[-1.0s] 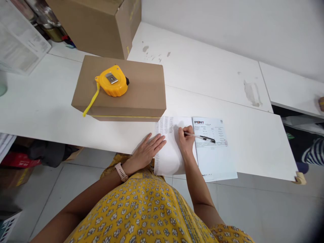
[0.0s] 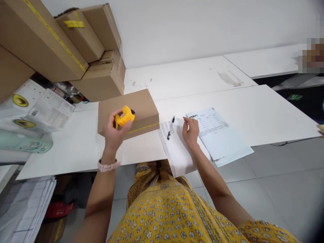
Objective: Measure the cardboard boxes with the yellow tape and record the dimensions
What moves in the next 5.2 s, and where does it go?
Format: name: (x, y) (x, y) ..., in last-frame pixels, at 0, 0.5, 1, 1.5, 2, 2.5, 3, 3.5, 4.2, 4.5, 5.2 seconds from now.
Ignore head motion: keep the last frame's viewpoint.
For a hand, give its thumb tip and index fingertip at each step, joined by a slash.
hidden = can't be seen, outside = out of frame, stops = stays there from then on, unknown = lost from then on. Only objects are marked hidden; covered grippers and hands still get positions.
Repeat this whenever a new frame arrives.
yellow tape measure: (131, 128) (144, 149) (82, 118) (87, 120) (86, 119) (89, 120) (104, 111) (127, 106) (127, 108) (127, 104) (105, 108)
small cardboard box with yellow tape stripe: (130, 113) (130, 113) (130, 113) (130, 113) (130, 113) (130, 113) (144, 113) (164, 109) (165, 110) (164, 110) (140, 112)
right hand: (185, 122)/(181, 119) (157, 139)/(153, 143) (157, 95)/(161, 100) (148, 99)/(150, 101) (148, 99)/(151, 103) (149, 99)/(152, 104) (165, 95)/(168, 101) (185, 92)/(188, 97) (187, 93)/(189, 99) (188, 95)/(191, 101) (167, 96)/(169, 101)

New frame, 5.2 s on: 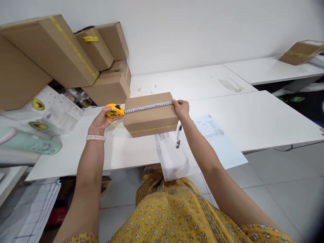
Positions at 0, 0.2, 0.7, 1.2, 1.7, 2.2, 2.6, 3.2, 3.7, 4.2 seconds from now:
yellow tape measure: (115, 111) (115, 113) (113, 109) (114, 110) (154, 153) (163, 141) (163, 142) (126, 139) (150, 140) (161, 146)
small cardboard box with yellow tape stripe: (150, 114) (150, 115) (149, 115) (146, 116) (146, 116) (146, 116) (146, 116) (149, 115) (150, 103) (150, 102)
left hand: (114, 107)/(118, 106) (112, 109)/(117, 108) (113, 106)/(117, 104) (112, 105)/(116, 104) (154, 150)/(157, 140) (163, 134)/(167, 135) (164, 135)/(167, 136) (131, 138)/(126, 132) (157, 143)/(152, 131) (168, 147)/(163, 139)
right hand: (173, 100)/(175, 105) (171, 100)/(174, 104) (171, 100)/(173, 105) (172, 100)/(173, 104) (160, 88)/(162, 90) (152, 95)/(153, 97) (151, 92)/(153, 95) (172, 111)/(172, 103) (166, 83)/(166, 90) (166, 83)/(159, 84)

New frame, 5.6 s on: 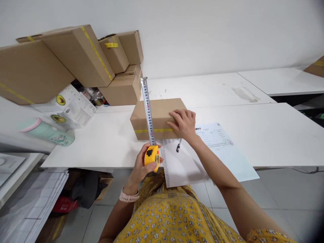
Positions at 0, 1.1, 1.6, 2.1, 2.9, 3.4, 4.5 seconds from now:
yellow tape measure: (152, 157) (150, 128) (157, 113) stops
black and clear pen: (180, 143) (180, 146) (186, 142) (213, 149) (200, 147) (199, 139) (191, 146)
white spiral notebook: (183, 157) (183, 157) (183, 157) (182, 154) (181, 157) (180, 148) (180, 151)
left hand: (157, 163)/(156, 147) (158, 137)/(150, 115) (162, 115)/(160, 104) (172, 182)/(174, 160) (168, 173)/(178, 169) (162, 163)/(174, 158) (173, 172)/(172, 149)
right hand: (168, 120)/(169, 113) (178, 142)/(182, 140) (186, 144)/(184, 141) (209, 153)/(212, 151) (197, 149)/(196, 144) (197, 139)/(199, 132) (189, 139)/(183, 141)

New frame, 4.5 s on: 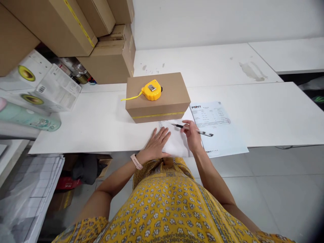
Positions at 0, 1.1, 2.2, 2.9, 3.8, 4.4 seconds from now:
black and clear pen: (192, 130) (179, 122) stops
left hand: (171, 154)/(171, 132) (166, 140)/(167, 132) stops
right hand: (190, 121)/(182, 124) (166, 122)/(170, 125) stops

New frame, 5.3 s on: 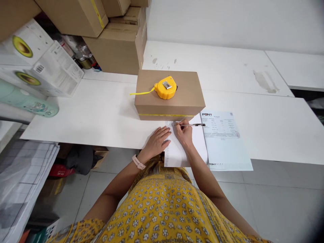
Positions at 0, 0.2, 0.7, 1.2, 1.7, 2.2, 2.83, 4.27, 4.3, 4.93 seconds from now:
yellow tape measure: (167, 88) (167, 88) (167, 88) (166, 86) (181, 104) (130, 82) (125, 85) (122, 85) (122, 85) (123, 88)
black and clear pen: (192, 125) (192, 125) (191, 137) (184, 133) stops
left hand: (170, 141)/(172, 134) (170, 140)/(172, 134) (168, 138)/(170, 133) (174, 95)/(163, 73) (188, 98)/(184, 87) (131, 71)/(133, 75) (126, 75)/(128, 81) (120, 77)/(126, 82) (121, 77)/(127, 82) (126, 91)/(130, 88)
right hand: (177, 123)/(179, 126) (177, 123)/(179, 126) (193, 132)/(188, 127) (200, 133)/(199, 126) (219, 98)/(189, 109) (219, 85)/(216, 95) (200, 86)/(203, 95) (200, 86)/(206, 95) stops

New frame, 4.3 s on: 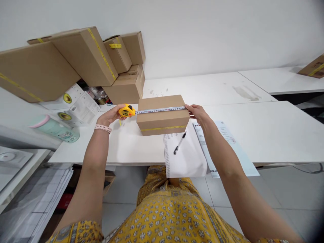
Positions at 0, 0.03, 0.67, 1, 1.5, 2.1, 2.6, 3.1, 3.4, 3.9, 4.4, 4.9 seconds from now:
yellow tape measure: (127, 111) (127, 111) (128, 113) (137, 127) (167, 128) (171, 137) (142, 141) (132, 118) (148, 125) (166, 137) (166, 138) (165, 140)
small cardboard box with yellow tape stripe: (163, 115) (163, 115) (163, 115) (163, 115) (163, 115) (163, 115) (163, 115) (165, 112) (162, 102) stops
left hand: (126, 106)/(130, 109) (126, 106)/(131, 109) (129, 115)/(133, 113) (140, 129)/(146, 124) (165, 117)/(169, 122) (171, 126)/(174, 131) (145, 137)/(141, 130) (129, 111)/(133, 111) (149, 120)/(148, 116) (167, 132)/(167, 130) (170, 135)/(167, 130) (169, 138)/(166, 132)
right hand: (183, 105)/(190, 110) (183, 105)/(190, 110) (184, 106)/(189, 111) (183, 94)/(185, 98) (162, 93)/(164, 97) (164, 94)/(164, 98) (192, 91)/(189, 95) (182, 94)/(182, 98) (176, 81)/(176, 89) (175, 87)/(168, 84) (173, 87)/(165, 86) (168, 89)/(167, 86)

